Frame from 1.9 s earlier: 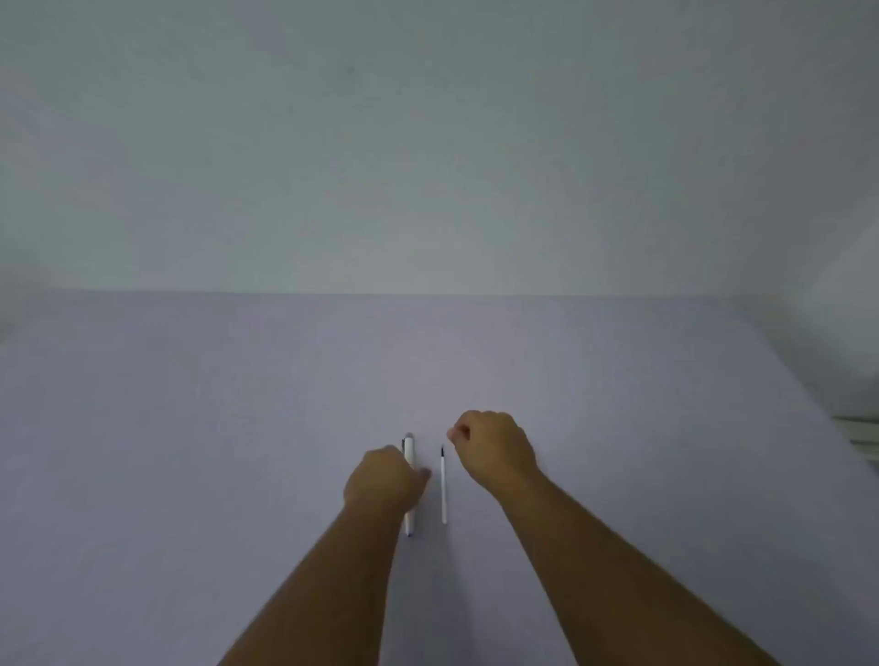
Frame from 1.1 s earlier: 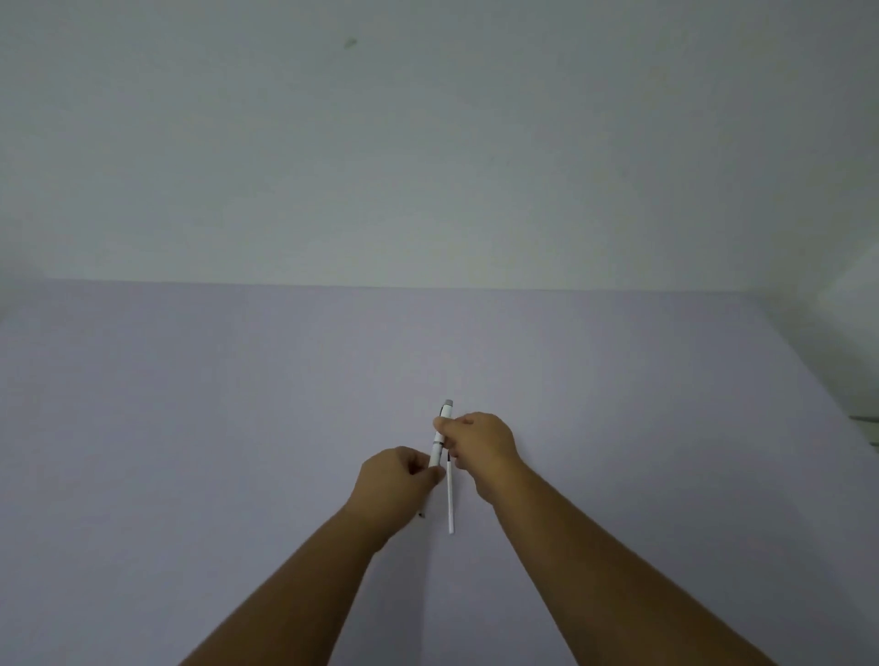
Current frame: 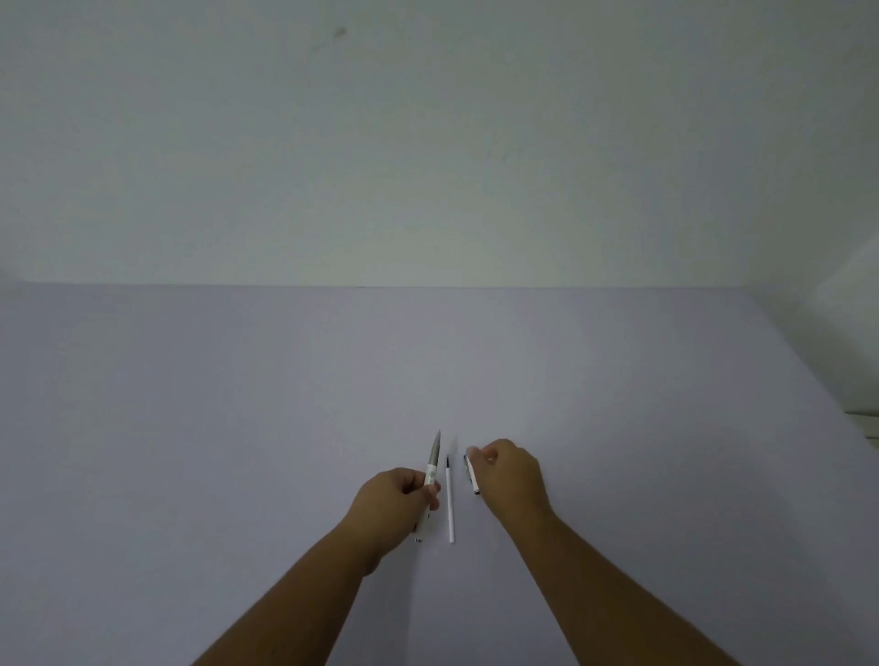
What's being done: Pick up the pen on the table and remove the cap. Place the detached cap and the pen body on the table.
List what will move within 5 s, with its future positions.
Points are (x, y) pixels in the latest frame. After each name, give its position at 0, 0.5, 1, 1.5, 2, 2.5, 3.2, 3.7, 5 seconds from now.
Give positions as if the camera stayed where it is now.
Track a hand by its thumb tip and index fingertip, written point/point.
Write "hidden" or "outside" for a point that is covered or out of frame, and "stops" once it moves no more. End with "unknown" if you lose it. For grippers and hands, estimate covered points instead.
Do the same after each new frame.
white pen barrel: (426, 500) (423, 488) (421, 483) (440, 472) (448, 474) (448, 479) (448, 479) (454, 483) (439, 492)
silver conical pen tip section: (435, 449) (453, 437) (458, 439) (473, 426) (478, 431) (476, 437) (476, 435) (479, 408) (493, 474)
clear pen refill with dark ink: hidden hidden hidden hidden hidden hidden hidden (474, 446) (455, 444)
left hand: (431, 479)/(439, 492) (428, 467)/(448, 483) (431, 463)/(445, 480) (442, 453)/(459, 469) (450, 456)/(466, 472) (451, 461)/(466, 479) (452, 462)/(468, 477) (461, 460)/(479, 435) (444, 470)/(459, 453)
right hand: (472, 440)/(481, 465) (439, 435)/(433, 444) (442, 432)/(449, 450) (463, 427)/(456, 421) (466, 422)/(463, 425) (465, 423)/(461, 419) (469, 428)/(466, 424) (489, 402)/(475, 384) (500, 462)/(498, 459)

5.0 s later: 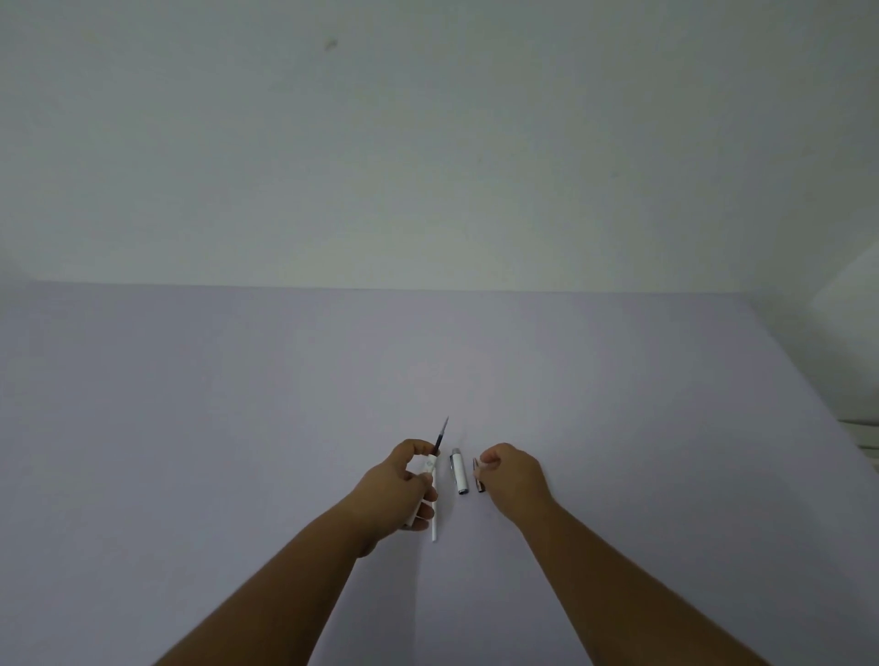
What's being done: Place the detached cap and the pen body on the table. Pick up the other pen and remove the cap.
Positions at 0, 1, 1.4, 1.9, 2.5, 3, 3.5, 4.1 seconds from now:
white pen barrel: (420, 490) (421, 480) (407, 479) (392, 489) (419, 491) (432, 485) (418, 489) (415, 492)
white pen refill with black tip: (434, 500) (434, 500) (434, 500) (428, 500) (466, 446) (453, 459) (431, 463) (429, 463)
clear pen refill with dark ink: (437, 444) (496, 488) stops
left hand: (425, 469)/(441, 453) (428, 465)/(435, 459) (415, 467)/(419, 459) (403, 484)/(404, 480) (427, 490)/(430, 483) (439, 480)/(445, 474) (429, 473)/(435, 456) (427, 472)/(436, 453)
right hand: (485, 464)/(484, 460) (488, 465)/(500, 480) (476, 452)/(482, 466) (432, 501)/(436, 504) (460, 450)/(456, 456) (473, 431)/(468, 438) (483, 456)/(486, 469) (472, 463)/(478, 462)

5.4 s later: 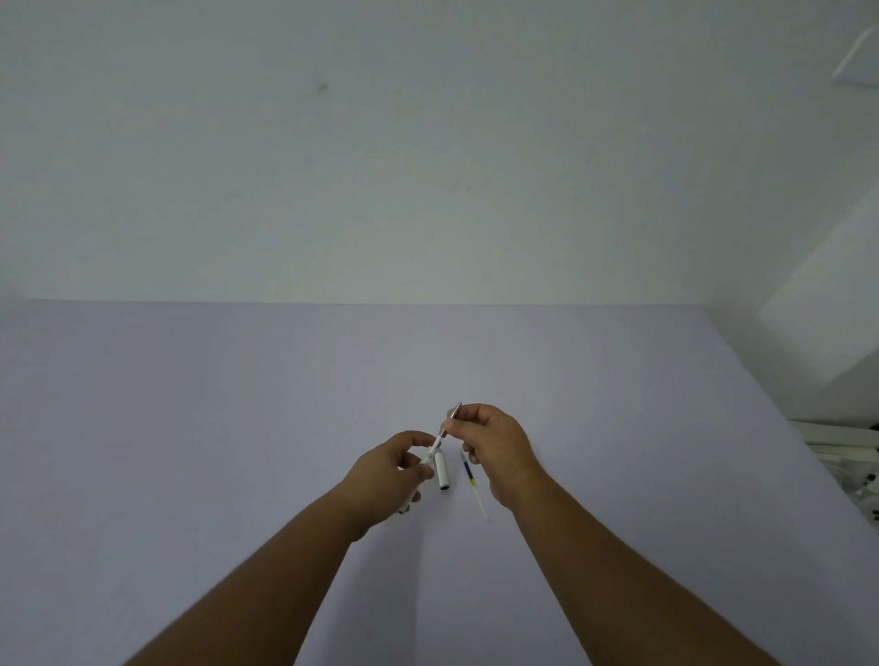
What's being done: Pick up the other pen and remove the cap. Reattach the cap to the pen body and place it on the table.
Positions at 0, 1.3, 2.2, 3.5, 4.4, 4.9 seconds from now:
white pen barrel: (419, 475) (436, 449) (439, 455) (434, 454) (435, 442) (401, 459)
silver conical pen tip section: (450, 419) (460, 413) (458, 427) (459, 425) (459, 414) (413, 414)
left hand: (430, 461)/(437, 442) (441, 447)/(443, 442) (440, 458)/(441, 454) (440, 453)/(440, 450) (433, 437)/(432, 438) (410, 448)/(411, 441)
right hand: (446, 422)/(445, 417) (448, 401)/(450, 417) (449, 407)/(450, 426) (443, 418)/(445, 434) (441, 406)/(454, 429) (442, 447)/(447, 461)

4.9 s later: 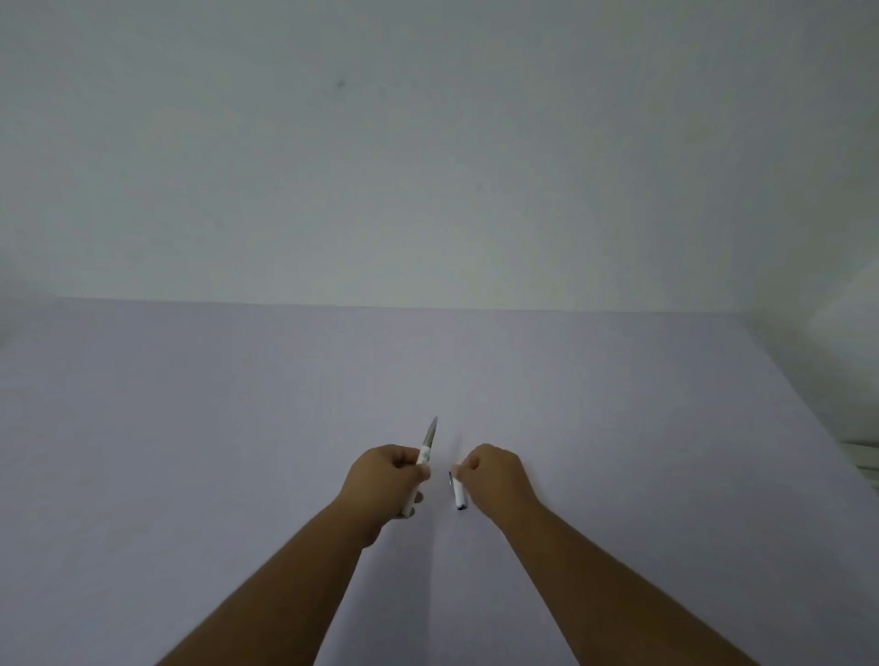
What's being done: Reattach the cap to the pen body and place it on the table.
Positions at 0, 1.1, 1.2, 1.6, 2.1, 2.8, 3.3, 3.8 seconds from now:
white pen barrel: (416, 479) (430, 492) (431, 498) (440, 506) (453, 523) stops
white pen cap with clip: (457, 489) (452, 431) (453, 437) (460, 441) (450, 468) stops
left hand: (426, 468)/(427, 461) (438, 481)/(443, 479) (439, 487)/(445, 483) (449, 487)/(456, 486) (455, 504)/(453, 502) (457, 509)/(451, 502) (456, 508)/(447, 503) (458, 509)/(444, 501)
right hand: (459, 466)/(465, 481) (445, 429)/(443, 432) (445, 436)/(444, 441) (454, 440)/(450, 445) (497, 500)/(496, 495) (491, 515)/(487, 504) (487, 516)/(487, 505) (482, 516)/(486, 504)

